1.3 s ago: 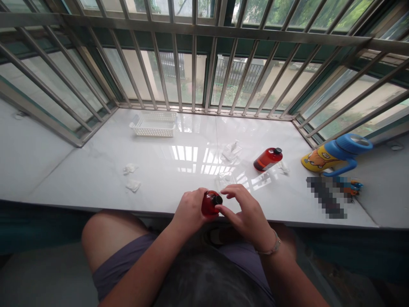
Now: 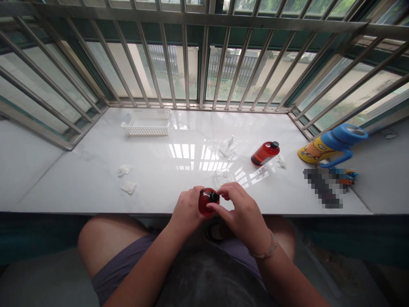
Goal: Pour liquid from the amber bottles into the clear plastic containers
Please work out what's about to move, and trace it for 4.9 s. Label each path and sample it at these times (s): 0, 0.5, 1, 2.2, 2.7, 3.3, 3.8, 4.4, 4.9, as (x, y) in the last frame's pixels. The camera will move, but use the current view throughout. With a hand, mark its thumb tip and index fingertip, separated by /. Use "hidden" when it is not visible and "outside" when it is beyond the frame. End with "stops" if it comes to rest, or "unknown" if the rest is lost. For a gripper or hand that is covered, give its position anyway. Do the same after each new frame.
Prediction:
black bottle cap: (215, 197) (213, 197) (214, 197) (214, 197) (215, 198) (219, 199) (220, 196) (223, 191) (245, 183)
right hand: (211, 204)/(217, 197) (216, 203)/(213, 200) (215, 202)/(213, 194) (216, 202)/(210, 192) (221, 203)/(210, 193) (217, 203)/(214, 196) (221, 202)/(214, 193) (226, 192)/(222, 184) (248, 182)/(245, 179)

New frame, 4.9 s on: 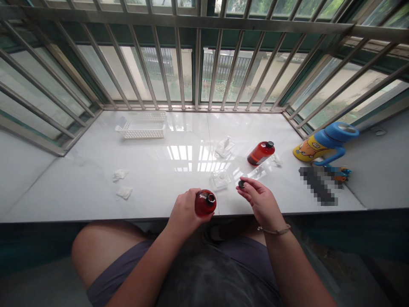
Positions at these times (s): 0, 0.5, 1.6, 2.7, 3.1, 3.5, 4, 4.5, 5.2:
amber bottle: (205, 203) (204, 203) (240, 212) (242, 203) (235, 200) (233, 199) (230, 197) stops
black bottle cap: (242, 184) (263, 187) stops
clear plastic container: (219, 181) (219, 181) (219, 181) (204, 199) (204, 205) stops
left hand: (209, 213)/(202, 193) (209, 212)/(201, 193) (241, 238)/(230, 185) (205, 206)/(202, 186) (208, 216)/(203, 192) stops
right hand: (244, 183)/(241, 179) (265, 184)/(265, 184) (226, 219)/(241, 198) (237, 208)/(246, 189) (239, 204)/(237, 186) (238, 200)/(233, 183) (238, 199)/(229, 183) stops

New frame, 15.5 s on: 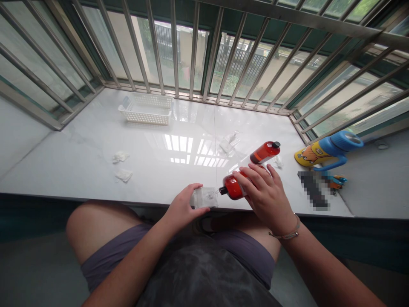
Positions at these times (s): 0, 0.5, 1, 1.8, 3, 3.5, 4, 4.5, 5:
amber bottle: (238, 185) (238, 185) (239, 184) (239, 183) (237, 183) (235, 183) (235, 182) (234, 182) (229, 188)
right hand: (246, 186)/(233, 174) (246, 185)/(233, 174) (246, 185)/(233, 174) (245, 185)/(233, 173) (243, 184)/(231, 173) (243, 184)/(228, 172) (242, 184)/(227, 172) (242, 184)/(227, 172) (230, 192)/(231, 174)

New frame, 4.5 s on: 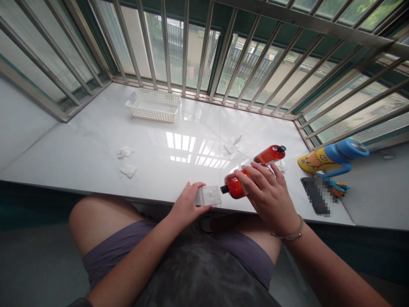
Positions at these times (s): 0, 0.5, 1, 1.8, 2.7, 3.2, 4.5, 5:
amber bottle: (240, 183) (234, 189) (236, 190) (223, 187) (228, 186) stops
black bottle cap: hidden (268, 188) (268, 188) (268, 188) (258, 184) (245, 186) (233, 182) (232, 181)
clear plastic container: (208, 195) (208, 196) (190, 164) (180, 170) (184, 171) stops
left hand: (210, 207)/(206, 187) (211, 207)/(206, 187) (194, 175)/(186, 156) (184, 177)/(177, 161) (234, 200)/(231, 173) (231, 195)/(232, 175) (229, 193)/(230, 174) (228, 194)/(229, 174)
right hand: (248, 185)/(234, 173) (235, 193)/(237, 175) (226, 195)/(238, 180) (226, 194)/(235, 177) (258, 185)/(260, 178) (244, 189)/(248, 185) (231, 187)/(243, 175) (234, 193)/(245, 177)

